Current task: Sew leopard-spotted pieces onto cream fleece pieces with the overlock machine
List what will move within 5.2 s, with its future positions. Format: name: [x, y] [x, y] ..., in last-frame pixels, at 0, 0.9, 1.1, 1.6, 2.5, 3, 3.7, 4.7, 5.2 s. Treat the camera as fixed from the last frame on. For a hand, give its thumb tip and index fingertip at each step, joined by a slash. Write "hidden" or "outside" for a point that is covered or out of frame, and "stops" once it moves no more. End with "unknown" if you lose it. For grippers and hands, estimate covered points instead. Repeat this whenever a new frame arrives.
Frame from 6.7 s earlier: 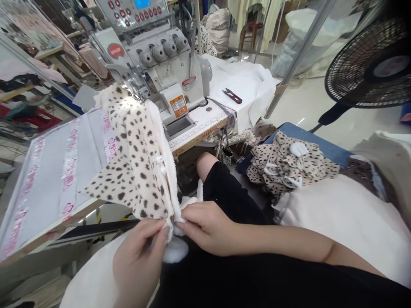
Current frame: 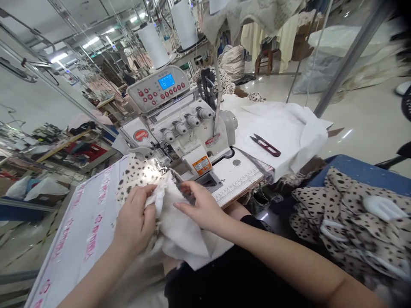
left hand: [152, 201]/[157, 190] [168, 199]/[169, 187] [166, 195]/[168, 183] [155, 198]/[158, 187] [160, 197]/[165, 193] [163, 201]/[169, 192] [150, 210]/[156, 196] [159, 200]/[167, 191] [163, 200]/[171, 188]
right hand: [177, 205]/[181, 192] [179, 219]/[189, 221] [178, 216]/[189, 218] [175, 206]/[180, 210] [177, 213]/[183, 215] [179, 214]/[187, 218] [176, 203]/[182, 207] [176, 206]/[178, 210] [178, 204]/[178, 209]

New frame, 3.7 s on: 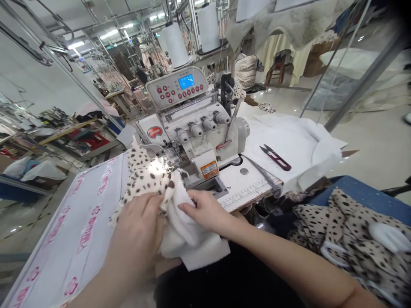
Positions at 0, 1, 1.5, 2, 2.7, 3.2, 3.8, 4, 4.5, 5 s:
cream fleece piece: [189, 233] [187, 238] [190, 237] [188, 234] [184, 229] [184, 233] [187, 233] [185, 233] [183, 226] [166, 252]
left hand: [156, 209]/[163, 196] [166, 200]/[174, 191] [169, 200]/[179, 189] [168, 199]/[180, 187] [158, 210]/[159, 201] [170, 197]/[172, 193] [176, 199]/[178, 193] [173, 194]/[176, 188] [167, 205]/[156, 191] [165, 216]/[167, 217]
right hand: [181, 205]/[187, 210] [181, 208]/[182, 212] [183, 206]/[182, 212] [186, 205]/[191, 215] [182, 209]/[180, 210] [178, 213]/[177, 219] [181, 214]/[186, 224] [181, 208]/[187, 220] [180, 201]/[181, 209] [164, 220]/[157, 220]

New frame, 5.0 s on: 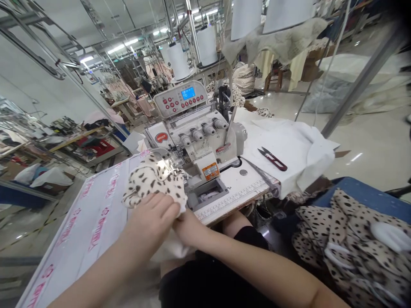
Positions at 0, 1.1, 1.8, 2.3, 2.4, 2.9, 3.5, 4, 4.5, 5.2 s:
leopard-spotted fabric piece: [153, 180] [148, 179] [151, 183] [146, 180] [145, 180] [147, 178] [144, 177] [149, 179] [147, 177] [143, 184]
cream fleece piece: [172, 246] [183, 233] [174, 226] [179, 232] [180, 232] [179, 231] [179, 226] [182, 226] [179, 224] [185, 224]
left hand: [171, 212]/[173, 213] [173, 194]/[184, 186] [147, 214]/[152, 208] [171, 201]/[169, 186] [171, 196]/[171, 184] [175, 196]/[179, 190] [172, 190]/[175, 181] [176, 195]/[172, 182] [165, 189]/[178, 186] [174, 191]/[180, 182]
right hand: [170, 217]/[163, 217] [185, 204]/[181, 208] [182, 210]/[182, 216] [179, 212]/[175, 216] [179, 212]/[176, 216] [182, 215]/[185, 223] [182, 202]/[194, 209] [184, 207]/[191, 215] [183, 208]/[193, 215] [186, 209]/[193, 218]

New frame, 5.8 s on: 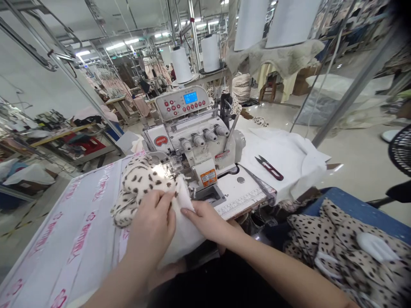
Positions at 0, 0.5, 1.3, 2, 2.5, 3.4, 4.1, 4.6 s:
leopard-spotted fabric piece: [141, 184] [150, 194] [154, 205] [154, 205] [152, 214] [153, 244] [157, 248] [158, 247]
cream fleece piece: [184, 228] [192, 240] [203, 234] [197, 259] [196, 257] outside outside [217, 307]
left hand: [170, 204]/[174, 194] [179, 220]/[181, 213] [173, 196]/[177, 187] [176, 268]/[176, 259] [147, 295]/[157, 286] outside outside outside
right hand: [182, 210]/[185, 217] [193, 215]/[189, 222] [187, 210]/[196, 219] [192, 256]/[194, 251] [197, 276]/[199, 268] outside outside outside

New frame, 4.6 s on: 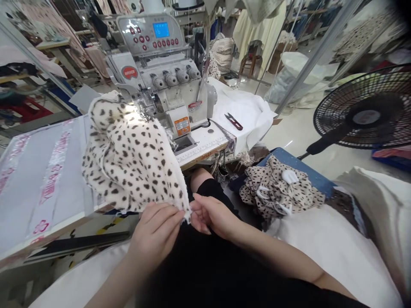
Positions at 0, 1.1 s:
cream fleece piece: [183, 192] [180, 183]

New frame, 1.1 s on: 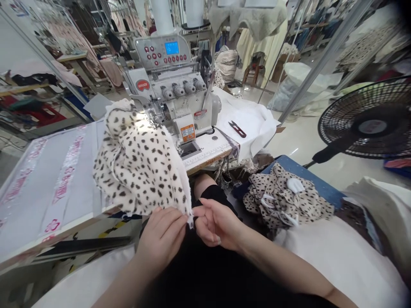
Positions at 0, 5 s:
leopard-spotted fabric piece: [141, 164] [113, 128]
cream fleece piece: [185, 188] [134, 146]
left hand: [179, 224]/[188, 221] [150, 161]/[144, 167]
right hand: [198, 201]/[194, 221] [166, 136]/[158, 136]

